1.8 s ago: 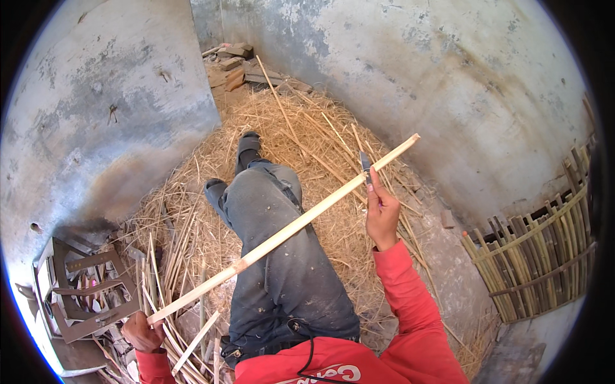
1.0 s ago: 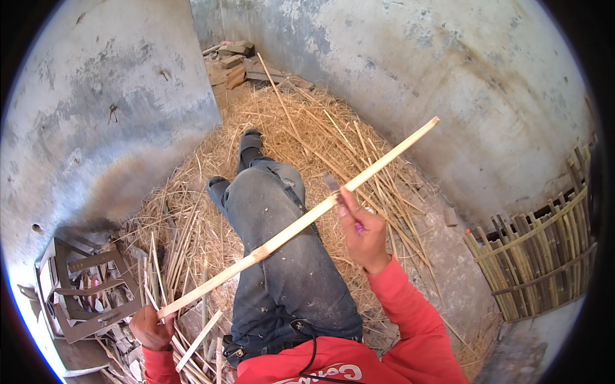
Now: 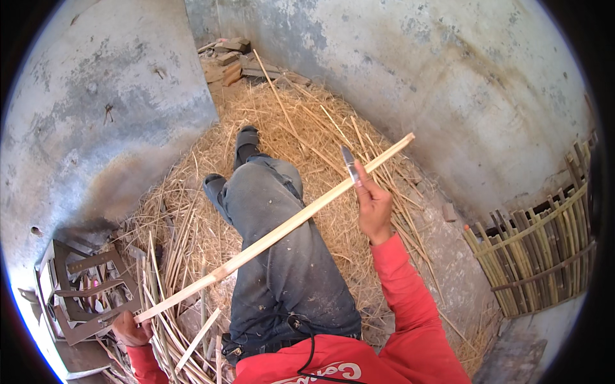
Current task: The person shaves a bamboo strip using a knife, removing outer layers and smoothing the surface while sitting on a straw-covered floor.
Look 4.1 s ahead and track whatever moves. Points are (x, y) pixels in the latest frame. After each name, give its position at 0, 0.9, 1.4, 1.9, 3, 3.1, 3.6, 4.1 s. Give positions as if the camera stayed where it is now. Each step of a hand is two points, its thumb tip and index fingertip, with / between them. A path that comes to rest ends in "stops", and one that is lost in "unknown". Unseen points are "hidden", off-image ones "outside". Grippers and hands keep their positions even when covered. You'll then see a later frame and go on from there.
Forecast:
long pale bamboo strip: (279, 233) (303, 213) (290, 225) (285, 230) (289, 227) (291, 224) (299, 208) (290, 219)
knife with pink handle: (354, 172) (329, 179) (400, 139) (454, 141) (353, 174) (341, 186) (301, 202) (404, 115)
left hand: (148, 317)/(132, 323) (184, 309)/(166, 322) (164, 319)/(149, 331) (158, 320)/(143, 334) (172, 315)/(152, 325) (177, 313)/(157, 324) (185, 315)/(172, 329) (170, 314)/(158, 327)
right hand: (360, 181)/(361, 159) (317, 200)/(333, 163) (397, 143)/(407, 119) (428, 142)/(430, 124) (358, 188)/(360, 168) (346, 200)/(348, 178) (317, 215)/(311, 191) (407, 126)/(409, 113)

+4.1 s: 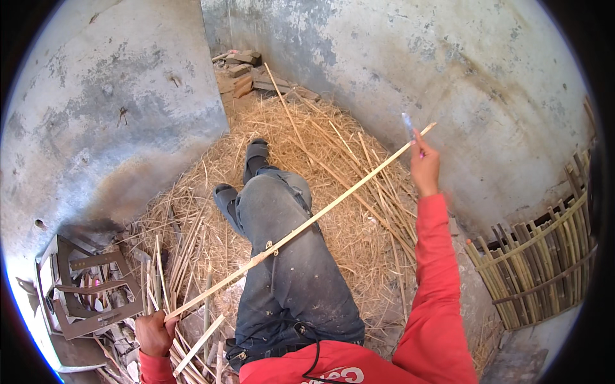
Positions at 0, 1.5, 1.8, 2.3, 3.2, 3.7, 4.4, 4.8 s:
long pale bamboo strip: (300, 229) (310, 223) (312, 221) (312, 219) (307, 227) (315, 220) (297, 238) (292, 243)
knife with pink handle: (411, 133) (306, 207) (304, 221) (388, 188) (369, 179) (300, 227) (383, 165) (399, 158)
left hand: (178, 315)/(163, 327) (208, 309)/(190, 323) (210, 310)/(194, 323) (204, 317)/(192, 329) (182, 313)/(166, 323) (206, 309)/(190, 323) (173, 324)/(157, 332) (164, 327)/(149, 335)
right hand: (414, 144)/(415, 131) (304, 239)/(309, 186) (308, 236)/(317, 187) (370, 206)/(382, 184) (376, 191)/(377, 172) (310, 243)/(306, 220) (365, 178)/(388, 155) (400, 166)/(402, 152)

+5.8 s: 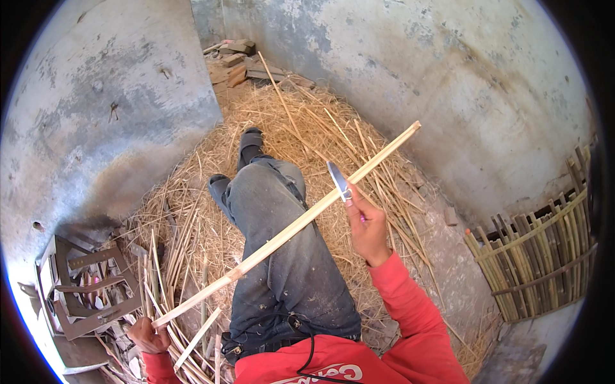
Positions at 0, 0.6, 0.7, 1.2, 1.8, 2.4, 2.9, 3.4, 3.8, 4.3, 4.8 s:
long pale bamboo strip: (288, 233) (314, 214) (307, 218) (271, 245) (267, 243) (304, 214) (297, 224) (263, 242) (264, 243) (285, 226) (308, 208)
knife with pink handle: (344, 189) (303, 219) (332, 194) (393, 151) (351, 172) (275, 217) (318, 197) (402, 144) (361, 165) (286, 201) (295, 208)
left hand: (163, 321)/(150, 333) (196, 301)/(178, 317) (190, 304)/(172, 319) (134, 331)/(123, 330) (136, 322)/(127, 323) (180, 303)/(165, 316) (165, 311)/(150, 321) (126, 321)/(117, 321) (132, 318)/(123, 318) (160, 322)/(148, 326) (192, 304)/(174, 317)
right hand: (351, 201)/(351, 180) (318, 228)/(315, 205) (337, 213)/(335, 191) (397, 160)/(400, 143) (356, 184)/(358, 164) (295, 235)/(288, 210) (328, 215)/(325, 191) (403, 153)/(407, 136) (364, 175)/(366, 155) (304, 214)/(298, 192) (293, 230)/(297, 198)

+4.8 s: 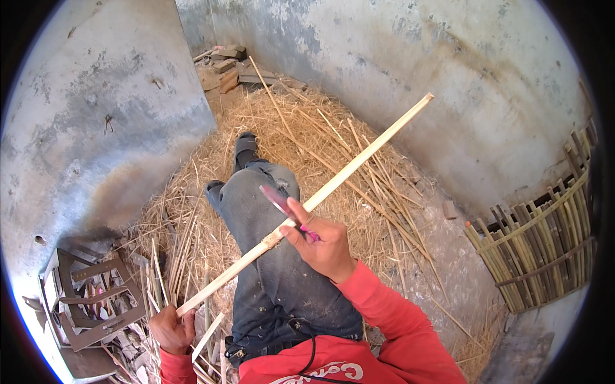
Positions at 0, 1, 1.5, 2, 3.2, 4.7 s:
long pale bamboo strip: (303, 210) (291, 224) (291, 215) (294, 213) (292, 215) (287, 211)
knife with pink handle: (287, 210) (352, 153) (336, 163) (337, 158) (365, 123) (299, 164)
left hand: (193, 310)/(176, 323) (179, 326)/(168, 339) (182, 325)/(175, 343) (184, 321)/(178, 341) (177, 321)/(183, 339) (179, 320)/(183, 340)
right hand: (287, 233)/(288, 200) (359, 169)/(358, 148) (342, 185)/(339, 166) (337, 187)/(331, 169) (366, 137)/(368, 115) (326, 173)/(316, 154)

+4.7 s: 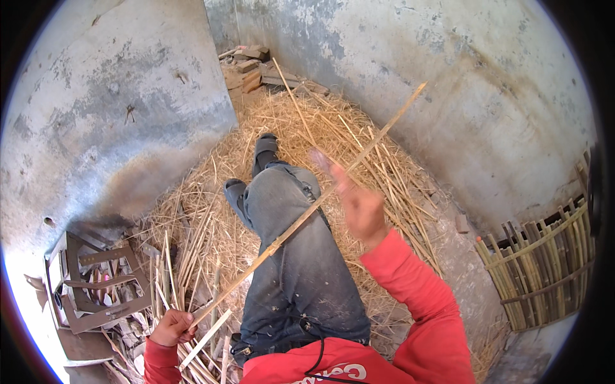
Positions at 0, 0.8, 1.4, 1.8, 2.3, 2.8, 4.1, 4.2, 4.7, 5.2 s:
long pale bamboo strip: (307, 213) (312, 210) (315, 211) (321, 207) (310, 213) (289, 231) (294, 230) (295, 229) (302, 221) (286, 232)
knife with pink handle: (327, 168) (299, 212) (311, 209) (289, 208) (334, 195) (394, 137) (293, 218) (356, 183) (352, 161) (348, 199)
left hand: (189, 312)/(190, 332) (207, 309)/(207, 330) (208, 311)/(207, 331) (209, 309)/(209, 330) (195, 319)/(196, 337) (155, 332)/(161, 342) (163, 328)/(168, 341) (164, 328)/(169, 340) (185, 317)/(187, 313) (222, 299)/(219, 297)
right hand: (352, 178)/(344, 159) (326, 209)/(320, 188) (320, 229)/(313, 200) (302, 235)/(299, 200) (343, 208)/(341, 183) (402, 152)/(405, 134) (315, 233)/(315, 217) (339, 205)/(350, 176) (335, 184)/(354, 152) (345, 207)/(346, 191)

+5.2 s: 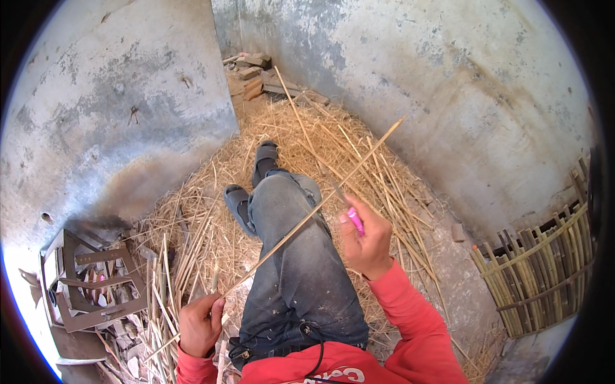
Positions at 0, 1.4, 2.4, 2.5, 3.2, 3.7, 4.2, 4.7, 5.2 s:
long pale bamboo strip: (286, 237) (289, 216) (287, 234) (288, 232) (283, 238) (289, 239) (344, 135) (374, 170) (368, 160)
knife with pink handle: (348, 205) (406, 140) (375, 140) (382, 128) (327, 171) (320, 197) (434, 196) (403, 203) (398, 165)
left hand: (223, 302)/(219, 300) (208, 311)/(208, 325) (233, 295)/(235, 300) (233, 293)/(234, 300) (235, 292)/(231, 301) (250, 279)/(243, 286) (155, 214)/(147, 209) (194, 283)/(174, 278) (167, 277)/(163, 275)
right hand: (345, 212)/(346, 198) (381, 139)/(394, 152) (382, 142)/(381, 156) (391, 138)/(389, 151) (346, 177)/(348, 187) (314, 218)/(336, 212) (414, 196)/(426, 212) (396, 211)/(406, 213) (389, 153)/(388, 157)

